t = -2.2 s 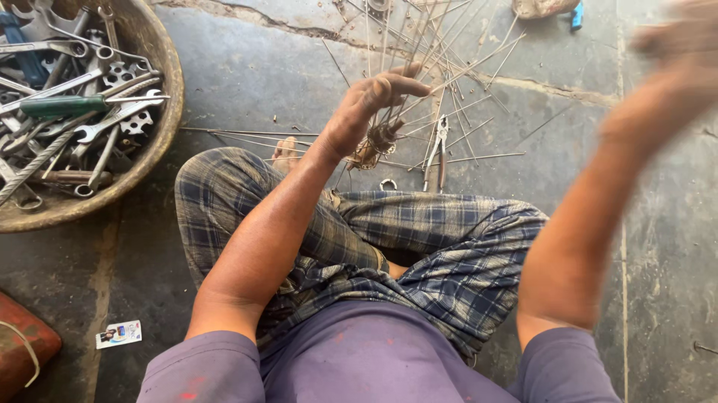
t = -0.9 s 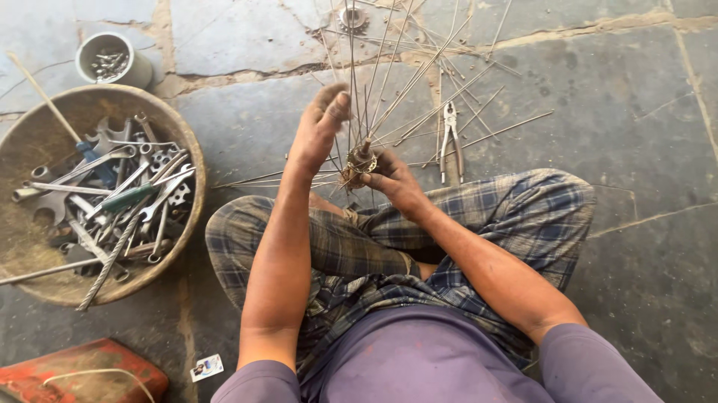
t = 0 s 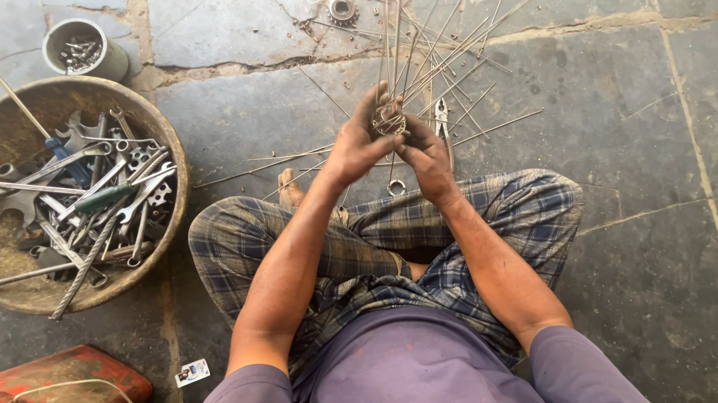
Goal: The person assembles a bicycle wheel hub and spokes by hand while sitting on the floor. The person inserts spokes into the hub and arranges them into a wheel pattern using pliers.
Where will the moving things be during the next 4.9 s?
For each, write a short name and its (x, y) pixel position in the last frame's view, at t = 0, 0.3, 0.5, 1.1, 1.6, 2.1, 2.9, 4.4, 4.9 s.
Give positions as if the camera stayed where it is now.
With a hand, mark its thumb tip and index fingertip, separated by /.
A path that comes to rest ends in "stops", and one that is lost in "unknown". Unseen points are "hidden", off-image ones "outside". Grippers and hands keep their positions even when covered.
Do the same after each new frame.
metal wheel hub with spokes: (388, 120) (381, 125) (376, 132) (333, 117) (279, 108) (276, 94) (228, 96) (243, 96) (197, 93)
left hand: (400, 138)/(383, 83) (391, 127)/(381, 94) (391, 132)/(383, 108) (301, 84)/(317, 78) (232, 78)/(242, 61) (220, 71)/(210, 56) (190, 61)/(157, 46) (192, 79)/(173, 45) (107, 110)/(138, 69)
right hand: (401, 145)/(397, 116) (397, 149)/(395, 116) (402, 140)/(401, 126) outside (306, 170)/(322, 141) (307, 155)/(324, 127) (325, 176)/(319, 174) (296, 186)/(304, 157) (328, 146)/(320, 138)

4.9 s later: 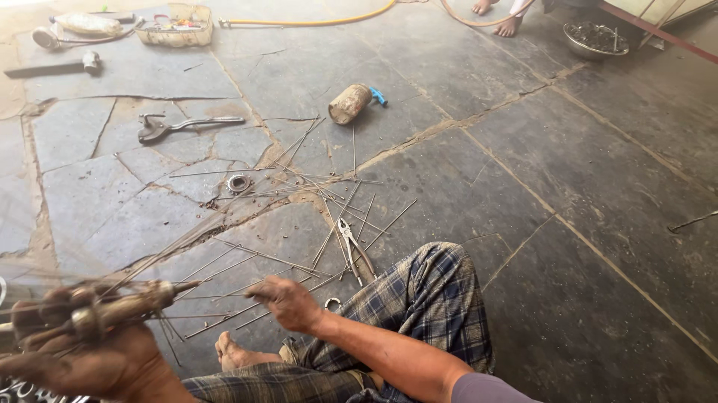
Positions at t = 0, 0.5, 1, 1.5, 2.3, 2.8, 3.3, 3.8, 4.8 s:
metal wheel hub with spokes: (112, 310) (135, 300) (215, 295) (205, 299) (205, 290) (233, 283) (250, 283) (244, 284) (231, 298)
steel pliers: (352, 249) (342, 240) (335, 252) (337, 253) (316, 271) stops
left hand: (18, 364)/(50, 313) (30, 345)/(64, 298) (156, 281)/(179, 256) (131, 298)/(170, 262) (94, 328)/(140, 280) (142, 301)/(195, 261) (183, 274)/(221, 250) (164, 291)/(211, 257) (114, 303)/(178, 265)
right hand: (255, 302)/(246, 298) (324, 246)/(325, 239) (317, 248)/(316, 234) (332, 233)/(327, 235) (277, 295)/(281, 252) (297, 263)/(295, 240) (278, 274)/(273, 265) (354, 238)/(357, 231) (283, 283)/(268, 265)

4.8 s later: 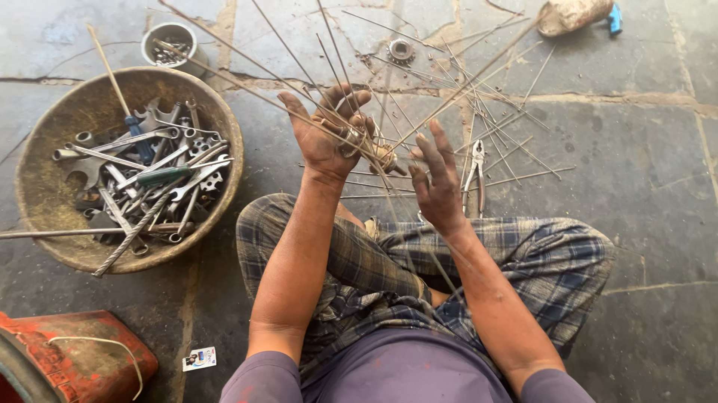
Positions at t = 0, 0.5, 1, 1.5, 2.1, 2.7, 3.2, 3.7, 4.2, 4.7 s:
metal wheel hub with spokes: (368, 150) (337, 132) (339, 133) (352, 138) (357, 142) (361, 137) (352, 141) stops
left hand: (278, 95)/(343, 90) (246, 99)/(302, 86) (283, 88)/(332, 85) (285, 89)/(332, 85) (313, 86)/(346, 88) (361, 90)/(375, 96) (354, 95)/(366, 93) (362, 100)/(359, 109) (366, 103)/(358, 112) (346, 99)/(351, 122)
right hand: (414, 165)/(414, 139) (515, 140)/(538, 116) (432, 171)/(428, 156) (437, 164)/(442, 160) (445, 143)/(451, 130) outside outside (415, 129)/(414, 119) (404, 98)/(401, 112) (395, 118)/(393, 126)

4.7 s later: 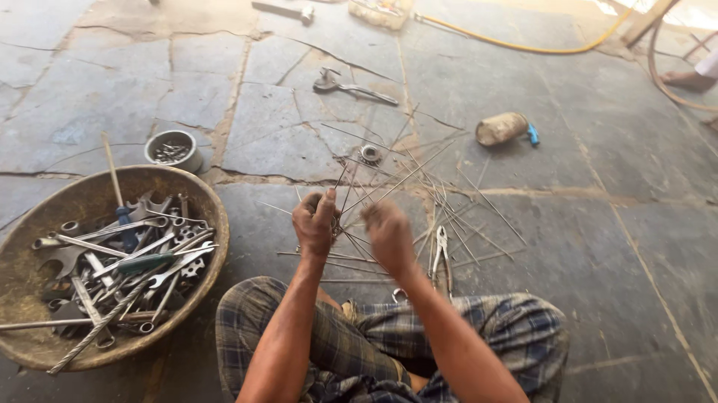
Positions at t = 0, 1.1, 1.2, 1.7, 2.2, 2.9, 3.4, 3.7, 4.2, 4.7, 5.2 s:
metal wheel hub with spokes: (332, 224) (334, 224) (335, 220) (340, 220) (337, 220) (350, 230) (350, 227) (360, 220) (384, 196) (356, 195) (354, 193)
left hand: (329, 189)/(333, 208) (318, 184)/(322, 188) (329, 184)/(328, 186) (322, 182)/(330, 195) (319, 179)/(336, 192) (342, 205)/(330, 186) (346, 196)/(342, 205) (346, 185)/(345, 186) (339, 191)/(338, 193) (373, 202)/(333, 173) (357, 195)/(360, 188)
right hand: (371, 203)/(370, 210) (381, 238)/(379, 228) (391, 232)/(389, 219) (386, 232)/(398, 214) (391, 245)/(394, 244) (404, 245)/(408, 246) (407, 239)/(410, 247) (415, 235)/(417, 245) (431, 229)/(427, 236) (393, 248)/(387, 245) (382, 251)/(377, 243)

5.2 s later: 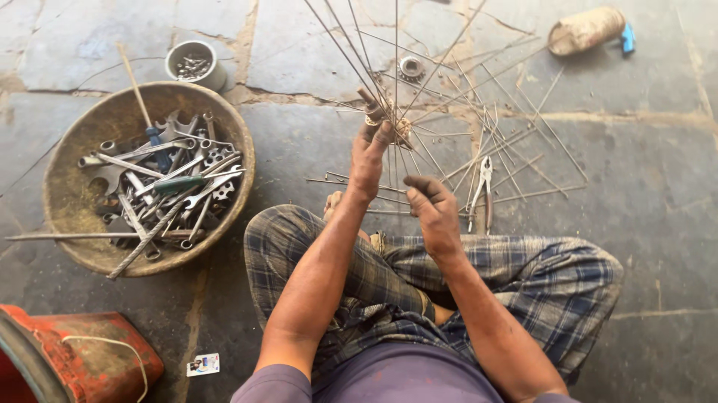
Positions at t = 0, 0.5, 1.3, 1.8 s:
metal wheel hub with spokes: (385, 121) (367, 124) (369, 129) (382, 129)
thin metal spoke: hidden (426, 158) (505, 168) (535, 165)
left hand: (387, 125)/(392, 115) (339, 114)/(370, 121) (338, 114)/(370, 114) (348, 114)/(397, 112)
right hand: (411, 190)/(406, 180) (431, 174)/(450, 151) (509, 162)/(501, 160) (564, 161)/(553, 155)

